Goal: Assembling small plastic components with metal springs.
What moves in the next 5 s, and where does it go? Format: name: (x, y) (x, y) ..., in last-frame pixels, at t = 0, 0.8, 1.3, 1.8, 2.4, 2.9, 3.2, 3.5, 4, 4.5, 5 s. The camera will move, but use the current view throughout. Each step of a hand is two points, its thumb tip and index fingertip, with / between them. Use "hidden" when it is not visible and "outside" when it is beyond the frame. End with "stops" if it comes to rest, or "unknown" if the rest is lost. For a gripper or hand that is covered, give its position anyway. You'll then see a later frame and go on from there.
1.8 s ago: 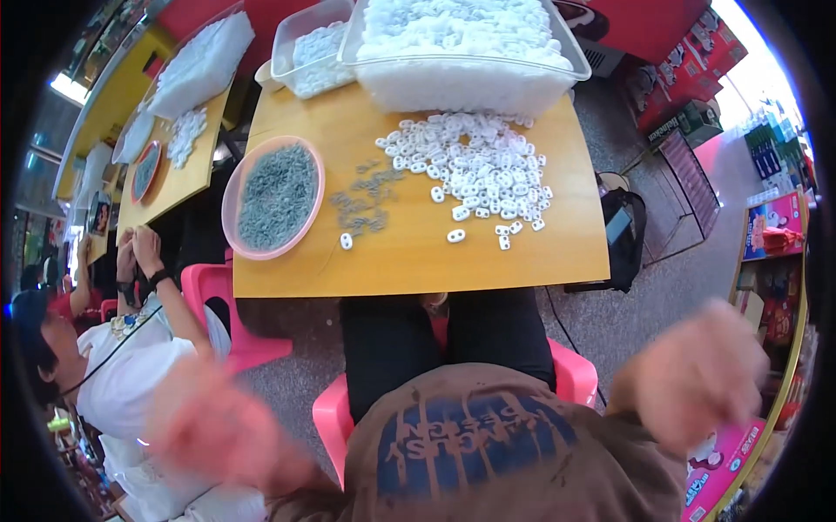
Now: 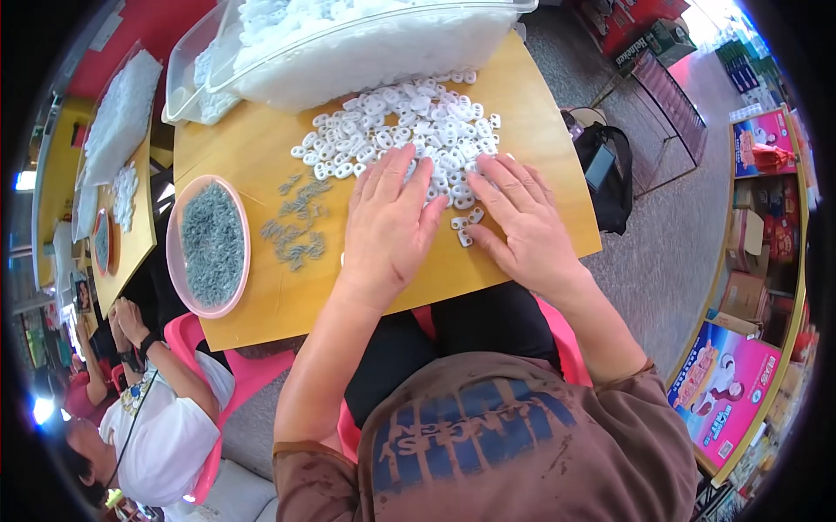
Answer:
small white plastic cord-lock insert: hidden hidden hidden hidden (447, 291) (405, 347) (387, 375) (359, 356) (351, 359) (350, 354) (353, 349)
pile of white plastic cord-lock parts: (411, 137) (434, 155) stops
left hand: (435, 201)/(426, 164) (436, 237)/(437, 208) (428, 255)/(431, 235) (442, 254)/(447, 238) (438, 302)/(436, 289) (392, 346)/(407, 334) (384, 378)/(391, 368) (361, 369)/(362, 350) (349, 364)/(348, 352) (348, 361)/(348, 348) (352, 356)/(352, 342)
right hand: (482, 225)/(481, 178) (520, 205)/(516, 180) (505, 220)/(501, 198) (514, 214)/(510, 201) (459, 292)/(451, 280) (415, 347)/(412, 343) (394, 375)/(387, 372) (364, 328)/(349, 320) (340, 252)/(330, 245) (342, 242)/(328, 239) (348, 271)/(335, 262)

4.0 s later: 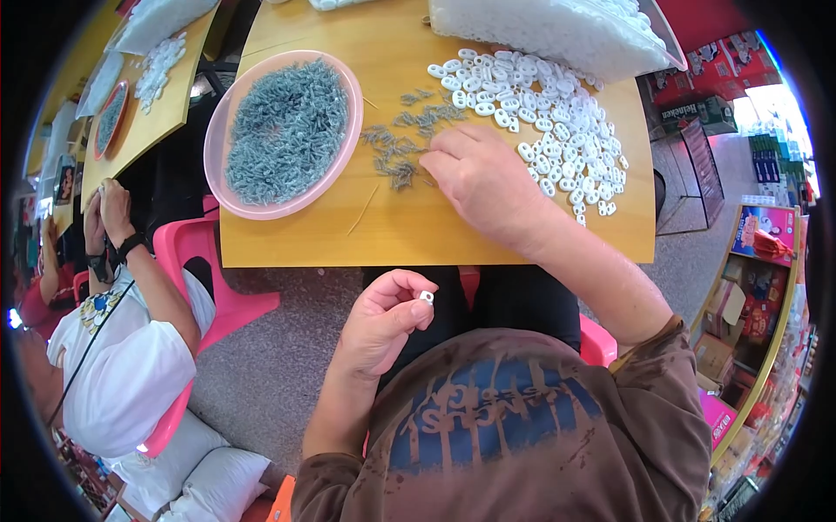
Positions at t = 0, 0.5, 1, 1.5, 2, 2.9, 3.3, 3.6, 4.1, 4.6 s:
small white plastic cord-lock insert: (427, 298) (429, 292) (432, 286) (423, 286) (411, 274) (466, 313) (464, 309) (462, 306) (454, 303) (449, 300)
small metal spring: hidden hidden hidden hidden (473, 252) (487, 318) (481, 314) (480, 309) (473, 307) (466, 300)
left hand: (425, 303)/(423, 289) (427, 299)/(424, 284) (432, 294)/(429, 279) (421, 294)/(422, 279) (406, 285)/(405, 254) (460, 326)/(462, 298) (459, 320)/(459, 295) (456, 314)/(458, 293) (452, 311)/(448, 287) (455, 308)/(447, 292)
right hand: (446, 174)/(436, 164) (457, 164)/(444, 154) (449, 198)/(437, 184) (442, 208)/(434, 195) (482, 250)/(479, 226) (497, 319)/(500, 293) (491, 313)/(492, 290) (487, 310)/(488, 290) (484, 302)/(478, 292) (478, 304)/(472, 289)

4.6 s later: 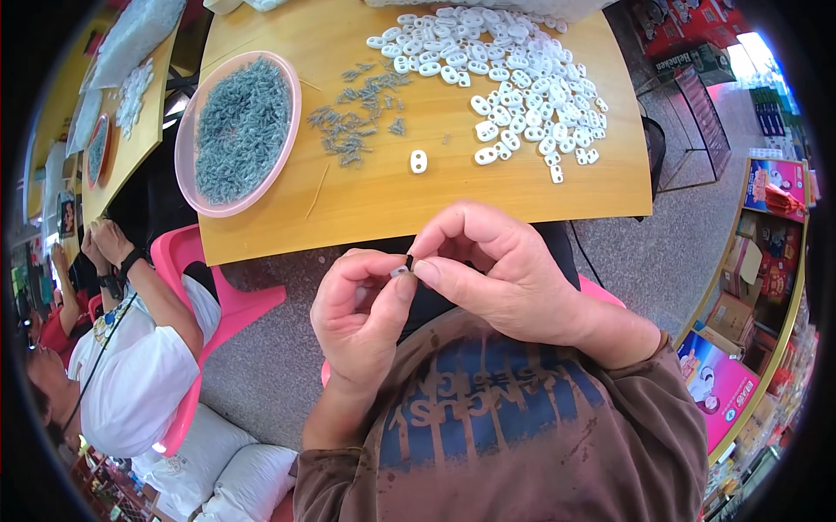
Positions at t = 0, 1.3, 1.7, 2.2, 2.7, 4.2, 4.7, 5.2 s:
small white plastic cord-lock insert: (400, 271) (423, 294) (425, 296) (409, 291) (417, 285) (422, 283) (427, 285) (419, 290)
small metal spring: (411, 270) hidden hidden hidden (432, 282) (440, 282) (439, 285) (432, 292)
left hand: (407, 280)/(395, 263) (416, 307)/(410, 276) (421, 311)/(413, 269) (412, 292)/(408, 279) (413, 294)/(414, 282) (416, 288)/(421, 294) (419, 289)/(423, 294) (419, 292)/(420, 301)
right hand: (426, 274)/(417, 257) (449, 299)/(449, 292) (450, 294)/(446, 293) (448, 281)/(439, 284) (451, 283)/(441, 279) (454, 289)/(450, 280) (456, 289)/(453, 281) (447, 291)/(450, 288)

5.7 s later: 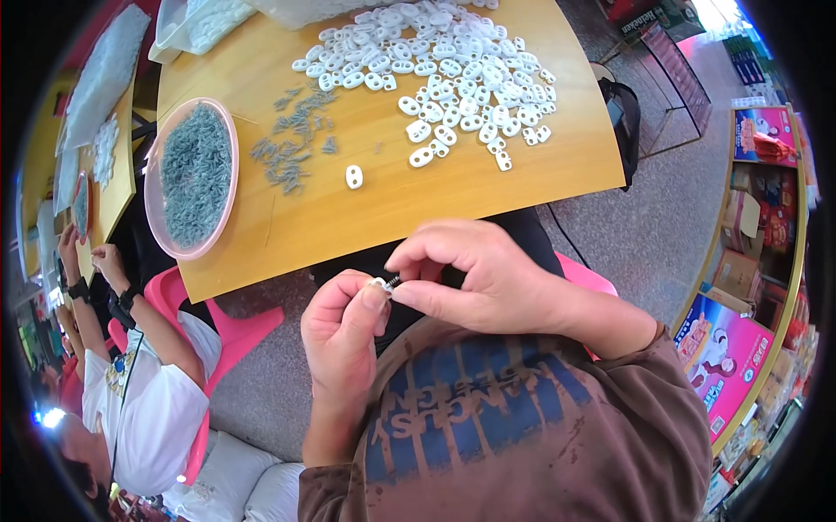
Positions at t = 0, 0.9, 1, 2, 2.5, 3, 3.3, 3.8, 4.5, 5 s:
small white plastic cord-lock insert: (379, 286) (359, 296) (360, 296) (384, 289) (386, 285) (391, 283) (404, 282) (406, 290) (412, 321) (419, 327)
small metal spring: (393, 281) (370, 290) (371, 290) (399, 281) (398, 277) hidden hidden hidden hidden hidden
white oval two-hole cord-lock shell: (421, 157) (414, 154) (420, 157) (408, 263) (403, 263) (402, 272) (410, 266) (407, 276) (409, 304) (420, 309)
left hand: (373, 287)/(379, 291) (348, 298)/(359, 300) (348, 300)/(359, 301) (376, 294)/(378, 297) (380, 290)/(379, 292) (374, 287)/(386, 287) (389, 299)/(400, 282) (408, 304)/(403, 294) (423, 328)/(390, 276) (426, 340)/(395, 284)
right hand: (410, 286)/(407, 274) (426, 156)/(417, 143) (427, 156)/(417, 143) (430, 256)/(390, 240) (429, 264)/(394, 242) (425, 280)/(401, 253) (433, 278)/(405, 250) (431, 286)/(404, 259) (433, 309)/(411, 291) (444, 328)/(424, 303)

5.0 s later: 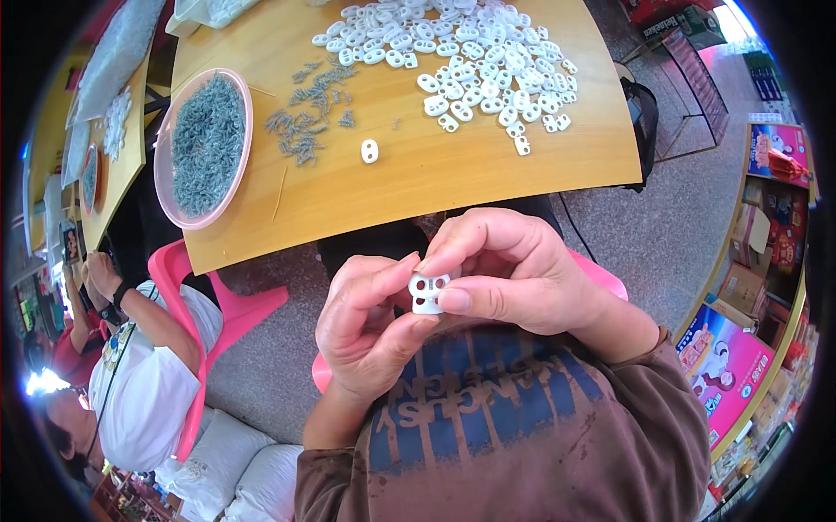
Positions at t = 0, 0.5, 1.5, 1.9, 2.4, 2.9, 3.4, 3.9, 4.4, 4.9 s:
small white plastic cord-lock insert: (427, 304) (430, 312) (419, 326) (423, 336) (434, 353) (438, 367) (432, 372) (441, 404) (452, 397) (461, 399)
white oval two-hole cord-lock shell: (428, 286) (430, 295) (418, 316) (423, 323) (431, 340) (438, 357) (431, 363) (438, 395) (452, 386) (461, 390)
left hand: (432, 319)/(404, 258) (431, 328)/(409, 273) (428, 341)/(408, 294) (427, 347)/(406, 302) (435, 369)/(409, 313) (452, 369)/(428, 323) (442, 374)/(425, 338) (449, 406)/(427, 362) (482, 411)/(449, 333) (484, 404)/(458, 338)
right hand: (453, 306)/(434, 278) (449, 330)/(428, 290) (434, 343)/(412, 305) (436, 354)/(413, 311) (448, 370)/(423, 330) (453, 386)/(429, 348) (440, 393)/(425, 357) (452, 426)/(430, 389) (469, 416)/(453, 384) (474, 418)/(460, 383)

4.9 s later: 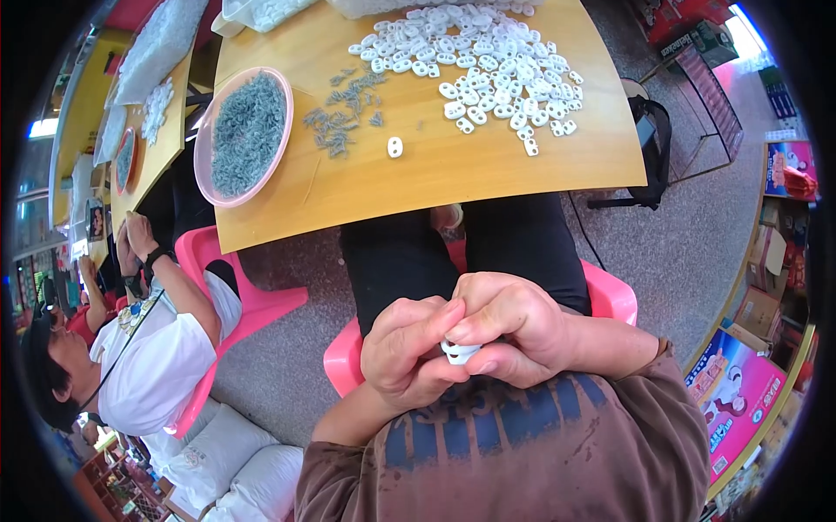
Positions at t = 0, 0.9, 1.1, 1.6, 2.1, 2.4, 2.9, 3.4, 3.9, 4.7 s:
small white plastic cord-lock insert: (460, 358) (459, 347) (455, 337) (452, 316) (450, 311) (447, 306) (424, 254) (327, 184) hidden hidden
white oval two-hole cord-lock shell: (460, 348) (457, 340) (455, 332) (452, 312) (450, 305) (447, 301) (423, 251) (327, 181) hidden hidden
white oval two-hole cord-lock piece: (395, 147) (395, 147) (395, 147) (395, 147) (395, 147) (395, 147) (395, 147) (395, 147) (395, 147) (414, 147)
left hand: (483, 372)/(460, 295) (472, 356)/(452, 297) (469, 348)/(450, 293) (447, 327)/(444, 284) (464, 321)/(447, 272) (463, 318)/(450, 272) (417, 259)/(416, 231) (312, 183)/(314, 166) outside (412, 156)/(411, 134)
right hand: (472, 379)/(458, 337) (462, 361)/(457, 330) (467, 350)/(455, 323) (472, 321)/(455, 300) (467, 316)/(458, 293) (468, 312)/(461, 291) (467, 277)/(453, 249) (472, 248)/(464, 238) (475, 238)/(469, 233) (472, 231)/(470, 238)

